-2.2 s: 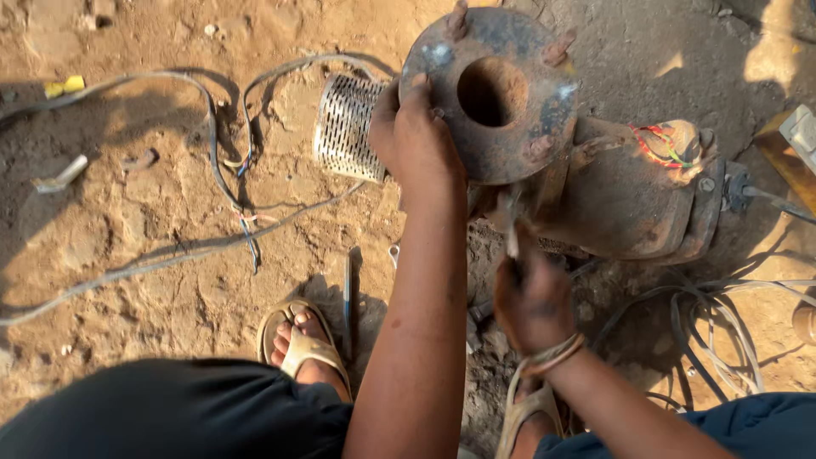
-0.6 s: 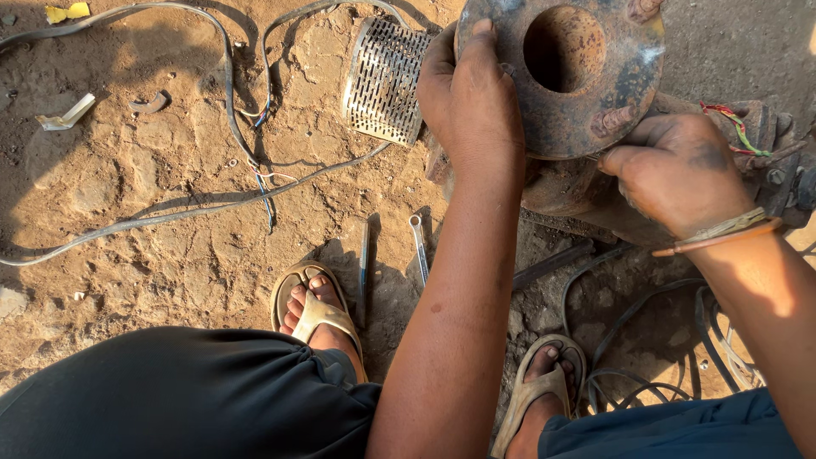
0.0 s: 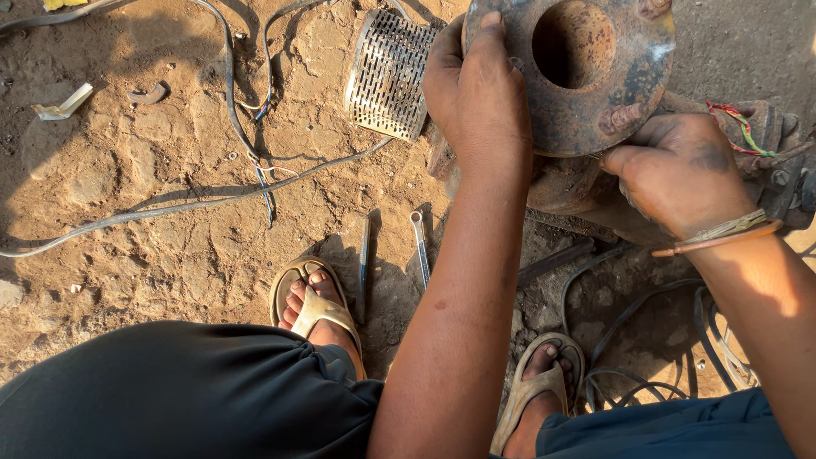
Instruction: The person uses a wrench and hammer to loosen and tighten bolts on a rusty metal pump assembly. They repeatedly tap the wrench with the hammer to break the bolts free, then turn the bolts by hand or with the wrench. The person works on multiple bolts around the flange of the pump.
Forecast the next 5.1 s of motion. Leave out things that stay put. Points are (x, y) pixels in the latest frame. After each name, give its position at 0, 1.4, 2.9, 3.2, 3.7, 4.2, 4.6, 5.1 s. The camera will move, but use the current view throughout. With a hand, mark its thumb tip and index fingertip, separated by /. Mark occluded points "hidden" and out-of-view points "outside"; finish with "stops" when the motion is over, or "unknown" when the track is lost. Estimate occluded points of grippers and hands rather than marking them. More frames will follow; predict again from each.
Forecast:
rusty flanged pump assembly: (599, 125) (597, 120) (591, 125) (589, 124) (586, 126) (584, 128) (581, 128) (578, 138)
silver open-ended wrench: (600, 156) (598, 165) (390, 305) (390, 305) (390, 305) (390, 305) (390, 305) (459, 272)
left hand: (488, 25)/(480, 15) (480, 23)/(473, 21) (481, 21)/(473, 15) (479, 22)/(466, 15) (477, 26)/(466, 19) (474, 30)/(467, 22) (467, 29)/(466, 20) (455, 31)/(452, 16)
right hand: (611, 157)/(605, 145) (605, 169)/(600, 164) (565, 178)/(573, 171) (556, 150)/(557, 142) (553, 145)/(555, 126) (551, 147)/(555, 139) (544, 146)/(547, 139) (429, 301)/(431, 303)

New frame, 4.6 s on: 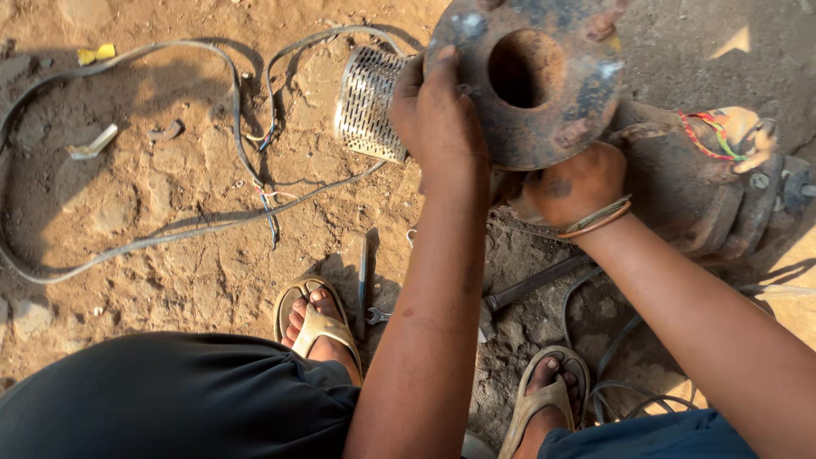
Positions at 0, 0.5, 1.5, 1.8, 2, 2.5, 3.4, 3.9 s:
silver open-ended wrench: (383, 316) (447, 283) (613, 196) (585, 179) (577, 174) (590, 162) (616, 135) (592, 183)
left hand: (444, 52)/(446, 43) (433, 55)/(433, 40) (438, 56)/(433, 37) (445, 51)/(444, 36) (448, 51)/(452, 38) (451, 50)/(452, 36) (455, 48)/(458, 40) (451, 46)/(465, 49)
right hand: (533, 157)/(535, 150) (433, 314)/(435, 315) (603, 210)/(605, 186) (579, 189)/(580, 170) (574, 187)/(575, 169) (540, 214)/(549, 173) (624, 128)/(628, 117) (590, 170)/(596, 168)

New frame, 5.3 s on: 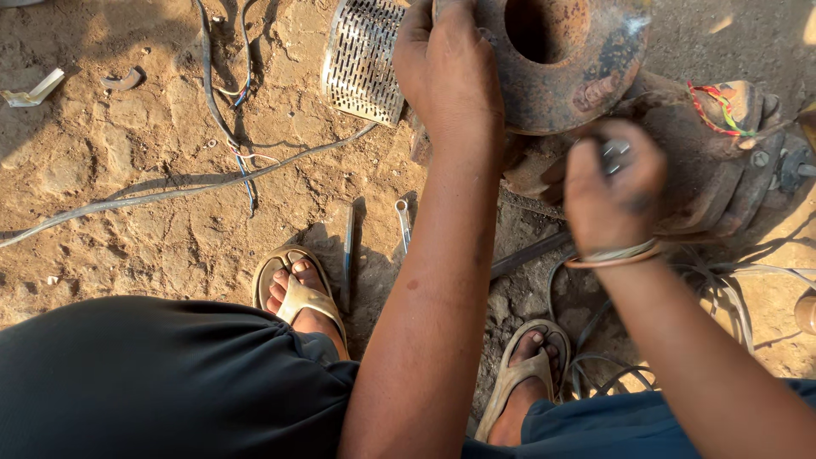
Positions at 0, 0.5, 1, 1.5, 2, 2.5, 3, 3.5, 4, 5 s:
silver open-ended wrench: (609, 153) (630, 164) (630, 109) (632, 103) (629, 108) (620, 170) (642, 99) (566, 195) (627, 123) (631, 108)
left hand: outside/(474, 1) outside outside outside outside/(463, 0) outside outside outside outside outside/(477, 30)
right hand: (585, 140)/(577, 135) (625, 180)/(621, 157) (652, 93)/(630, 111) (639, 91)/(617, 109) (641, 95)/(621, 109) (633, 185)/(634, 172) (638, 89)/(630, 95) (558, 222)/(564, 194) (636, 119)/(624, 115) (630, 107)/(619, 117)

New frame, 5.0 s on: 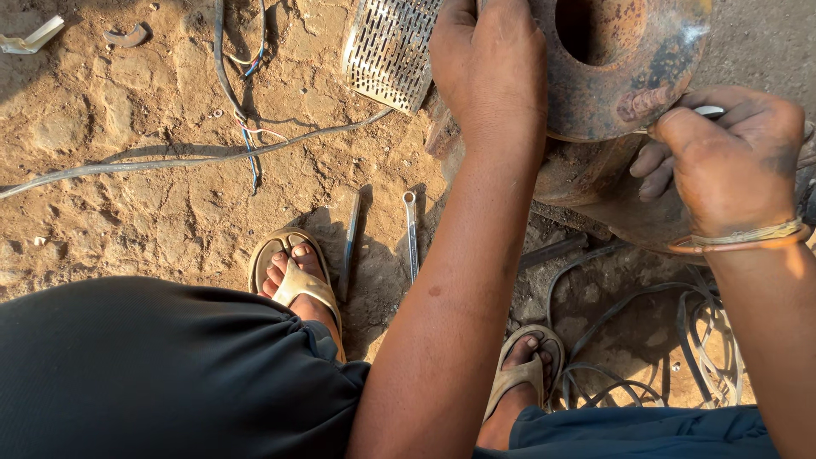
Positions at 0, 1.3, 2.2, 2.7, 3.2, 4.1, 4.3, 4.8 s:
left hand: outside/(517, 23) outside outside outside outside outside outside outside
right hand: (665, 123)/(652, 132) (593, 176)/(600, 143) (557, 130)/(575, 88) (581, 129)/(575, 95) (568, 137)/(568, 108) (562, 140)/(562, 129) (557, 137)/(563, 121) (569, 138)/(564, 126)

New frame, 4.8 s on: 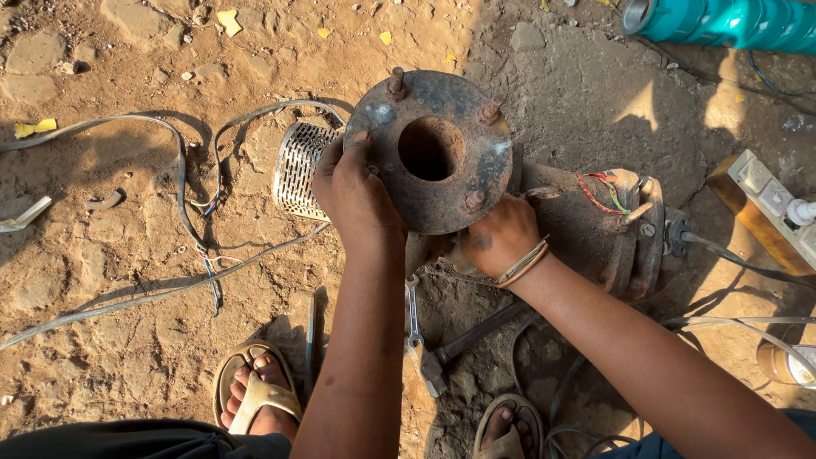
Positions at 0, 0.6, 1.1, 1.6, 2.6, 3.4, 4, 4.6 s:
right hand: (473, 223)/(465, 215) (456, 236)/(468, 226) (459, 227)/(456, 218) (460, 225)/(456, 212) (462, 227)/(466, 209) (479, 221)/(477, 214) stops

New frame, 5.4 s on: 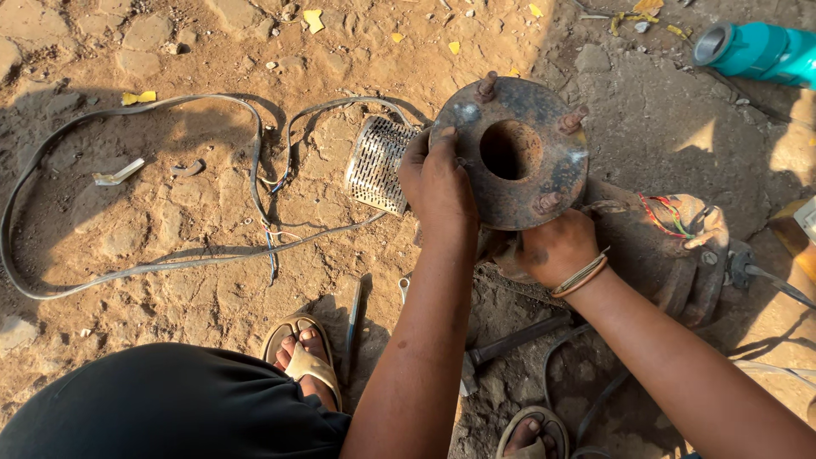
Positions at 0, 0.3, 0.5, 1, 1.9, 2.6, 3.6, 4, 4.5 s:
rusty flanged pump assembly: (548, 207) (550, 207) (549, 209) (549, 209) (545, 216) (509, 247) (471, 248) stops
left hand: (446, 129)/(449, 123) (444, 132)/(441, 125) (444, 132)/(444, 124) (443, 131)/(443, 123) (433, 138)/(441, 128) (352, 214)/(353, 195) (344, 223)/(340, 213) (349, 224)/(344, 217) (351, 225)/(343, 220)
right hand: (530, 230)/(526, 222) (530, 241)/(533, 242) (530, 241)/(534, 243) (518, 246)/(518, 234) (574, 286)/(571, 271) (542, 140)/(548, 144) (497, 150)/(496, 131) (503, 153)/(499, 147) (489, 173)/(498, 175)

